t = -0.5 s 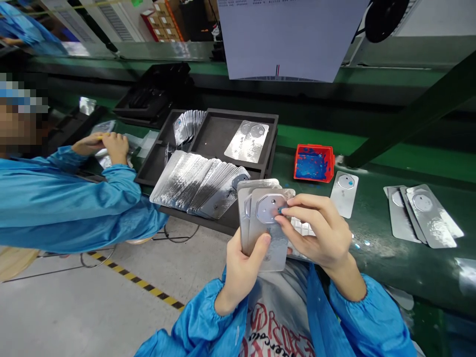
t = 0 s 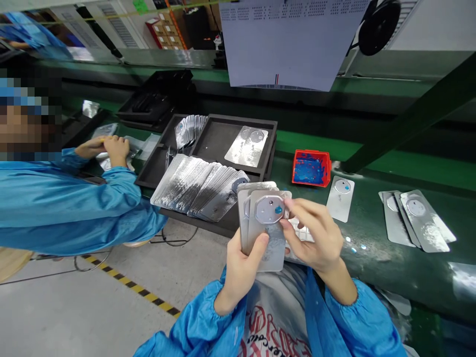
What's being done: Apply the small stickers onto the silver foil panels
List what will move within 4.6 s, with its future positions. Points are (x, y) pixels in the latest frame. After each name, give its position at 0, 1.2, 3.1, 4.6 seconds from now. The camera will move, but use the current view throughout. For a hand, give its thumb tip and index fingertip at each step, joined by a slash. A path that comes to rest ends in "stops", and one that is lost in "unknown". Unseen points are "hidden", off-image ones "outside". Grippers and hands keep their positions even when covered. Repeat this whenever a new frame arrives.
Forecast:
fanned stack of silver foil panels: (261, 224) (259, 219) hidden (258, 209)
silver foil panel: (267, 229) (265, 224) hidden (267, 214)
right hand: (285, 216)/(281, 197) (284, 210)/(276, 209) (405, 125)/(416, 86) (316, 179)/(317, 186)

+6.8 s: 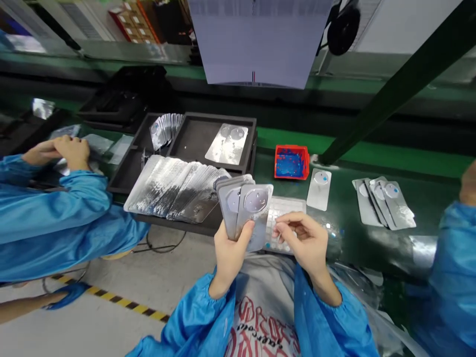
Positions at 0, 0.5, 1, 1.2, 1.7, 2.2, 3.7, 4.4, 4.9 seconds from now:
fanned stack of silver foil panels: (244, 208) (246, 209) (247, 211) (244, 209) (249, 209) (253, 211) (213, 207) (242, 207) (246, 212)
silver foil panel: (254, 216) (255, 216) (256, 218) (253, 216) (258, 216) (262, 217) (227, 141) stops
silver foil panel: hidden hidden hidden hidden hidden hidden (221, 210) (248, 211) (252, 216)
left hand: (250, 219)/(244, 217) (253, 220)/(247, 216) (253, 221)/(246, 216) (251, 220)/(245, 216) (253, 222)/(250, 218) (256, 224)/(255, 220) (218, 210)/(221, 209) (245, 218)/(247, 216) (249, 221)/(250, 218)
right hand: (275, 221)/(274, 224) (274, 217)/(274, 213) (273, 210)/(273, 207) (275, 210)/(276, 213) (271, 207)/(275, 208) (273, 206)/(275, 206) (246, 149)/(246, 143) (261, 192)/(254, 199) (268, 195)/(261, 199)

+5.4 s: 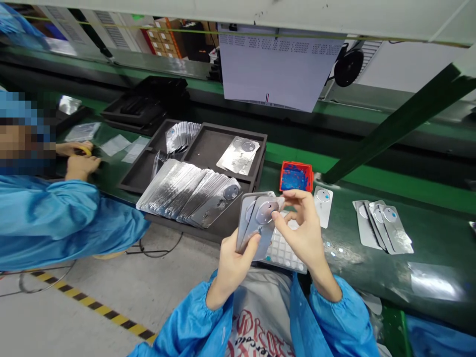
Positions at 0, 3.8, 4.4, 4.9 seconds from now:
fanned stack of silver foil panels: (256, 222) hidden hidden (283, 238)
silver foil panel: (262, 226) (421, 177) (439, 191) (452, 241)
right hand: (273, 210)/(279, 199) (395, 189)/(408, 188) (445, 214)/(438, 209) (395, 240)/(409, 234)

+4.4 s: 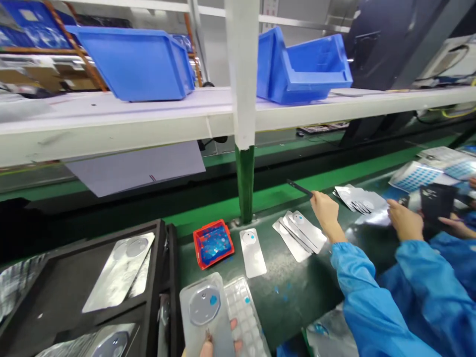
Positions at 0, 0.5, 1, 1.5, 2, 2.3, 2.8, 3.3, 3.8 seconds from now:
fanned stack of silver foil panels: hidden (207, 353) (215, 354) (216, 313) (206, 317) (209, 330) (206, 329) (211, 352) outside
small pile of silver foil panels: (302, 234) (302, 234) (294, 231) (254, 279) (214, 318) (215, 330) hidden hidden hidden
silver foil panel: (300, 188) (327, 216) (327, 216) (327, 216) (327, 216) hidden hidden hidden hidden
silver foil panel: hidden hidden hidden hidden hidden hidden (213, 348) outside outside
right hand: (314, 199)/(311, 196) (310, 234)/(313, 221) (305, 233)/(302, 225) (264, 308)/(252, 277) outside/(225, 324) outside/(220, 334) outside/(221, 329) (238, 318)/(230, 322) (234, 327)/(226, 339)

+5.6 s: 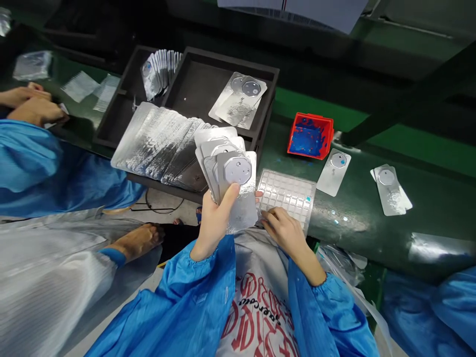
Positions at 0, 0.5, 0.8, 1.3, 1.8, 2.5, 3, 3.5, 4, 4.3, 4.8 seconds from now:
fanned stack of silver foil panels: hidden (248, 183) (265, 191) (267, 188) (269, 188) (254, 192) (230, 183) (255, 190) (230, 175) (228, 176) (250, 184)
silver foil panel: hidden (255, 195) (269, 204) (272, 199) (273, 198) (279, 179) (248, 105) stops
silver foil panel: hidden hidden hidden hidden hidden hidden (235, 193) (263, 200) (244, 188) (243, 188) (264, 196)
right hand: (262, 218)/(260, 216) (278, 204)/(279, 205) (290, 190)/(290, 189) (285, 190)/(289, 190) (287, 189)/(289, 191) (297, 152)/(303, 164) (268, 105)/(270, 104) (271, 188)/(278, 180) (308, 203)/(306, 205) (288, 235)/(284, 233) (290, 223)/(288, 226)

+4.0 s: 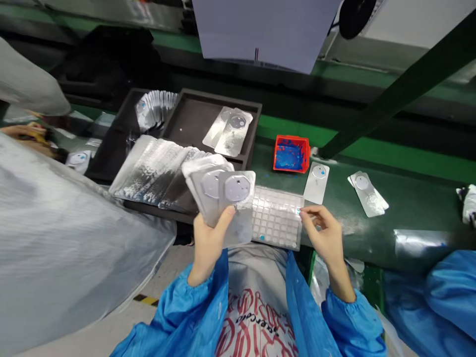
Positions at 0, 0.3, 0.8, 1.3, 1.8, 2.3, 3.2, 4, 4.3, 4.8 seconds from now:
fanned stack of silver foil panels: (223, 196) (221, 197) (242, 202) (251, 202) (254, 202) (256, 203) (218, 201) (239, 200) (239, 200) (245, 201)
silver foil panel: (237, 206) (235, 206) (254, 212) (263, 212) (266, 212) (267, 213) (235, 132) (240, 138) stops
left hand: (233, 205)/(229, 203) (234, 204)/(227, 202) (249, 211)/(244, 207) (261, 214)/(257, 209) (264, 215)/(264, 212) (264, 218)/(266, 216) (227, 204)/(224, 203) (256, 217)/(243, 210) (257, 216)/(244, 210) (259, 217)/(247, 210)
right hand: (295, 214)/(294, 216) (283, 247)/(279, 246) (282, 234)/(281, 238) (280, 204)/(280, 204) (279, 203)/(282, 206) (280, 205)/(284, 207) (240, 101)/(252, 104) (296, 245)/(289, 244) (294, 250)/(291, 249) (296, 247)/(294, 252)

